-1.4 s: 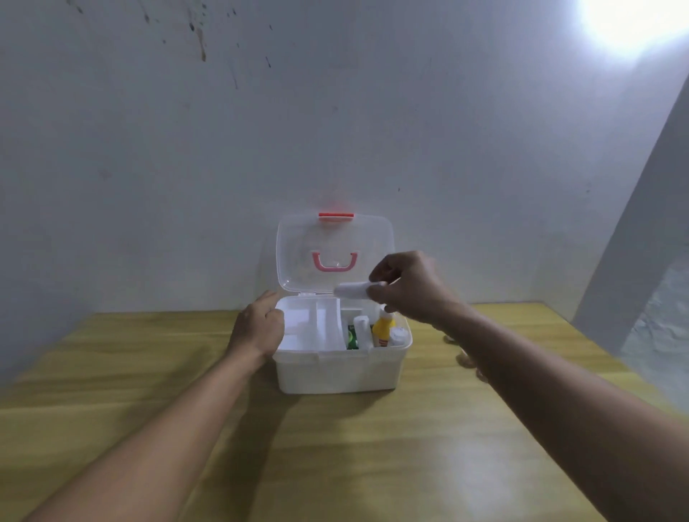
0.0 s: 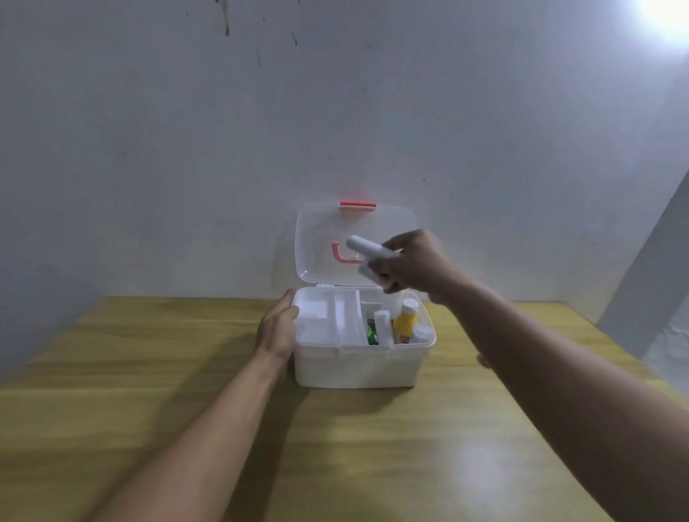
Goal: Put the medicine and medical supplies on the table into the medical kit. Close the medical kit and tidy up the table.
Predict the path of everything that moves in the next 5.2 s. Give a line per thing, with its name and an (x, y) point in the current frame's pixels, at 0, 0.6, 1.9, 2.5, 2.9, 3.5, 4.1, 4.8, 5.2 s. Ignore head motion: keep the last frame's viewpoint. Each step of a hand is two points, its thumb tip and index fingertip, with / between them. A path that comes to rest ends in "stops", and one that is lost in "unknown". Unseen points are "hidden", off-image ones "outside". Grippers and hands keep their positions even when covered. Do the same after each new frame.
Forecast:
long white bandage roll: (371, 249) (343, 273) (350, 325) stops
short labeled white gauze roll: (372, 276) (312, 306) stops
small pinkish medical tape rolls: (483, 361) hidden (494, 357) (340, 300) (316, 313) (316, 331) stops
left hand: (299, 311)/(305, 288) (293, 305)/(308, 311) (298, 312)/(322, 316) (291, 319)/(319, 316) (292, 322)/(321, 328) (289, 320)/(321, 327) (296, 295)/(317, 311) (289, 305)/(313, 319) (271, 274)/(288, 292)
right hand: (370, 265)/(376, 259) (348, 277)/(362, 289) (487, 351)/(482, 346) (335, 302)/(320, 285) (302, 313)/(297, 297) (312, 314)/(312, 312) (391, 233)/(392, 208) (371, 227)/(378, 216) (378, 324)/(385, 298)

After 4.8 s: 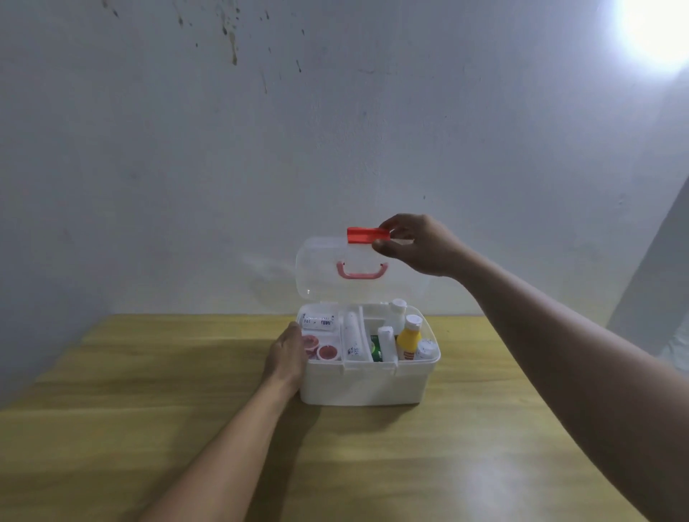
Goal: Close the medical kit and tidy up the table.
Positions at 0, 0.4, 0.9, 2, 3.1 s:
white plastic medical kit with red latch: (365, 353) (363, 360) (364, 356) (363, 353) (363, 321)
left hand: (292, 321)/(316, 335) (275, 292)/(291, 308) (336, 310)/(324, 289) (363, 371)/(328, 299) (346, 343)/(330, 272)
right hand: (373, 245)/(379, 233) (381, 341)/(387, 315) (385, 402)/(390, 368) (381, 382)/(392, 308) (386, 344)/(394, 279)

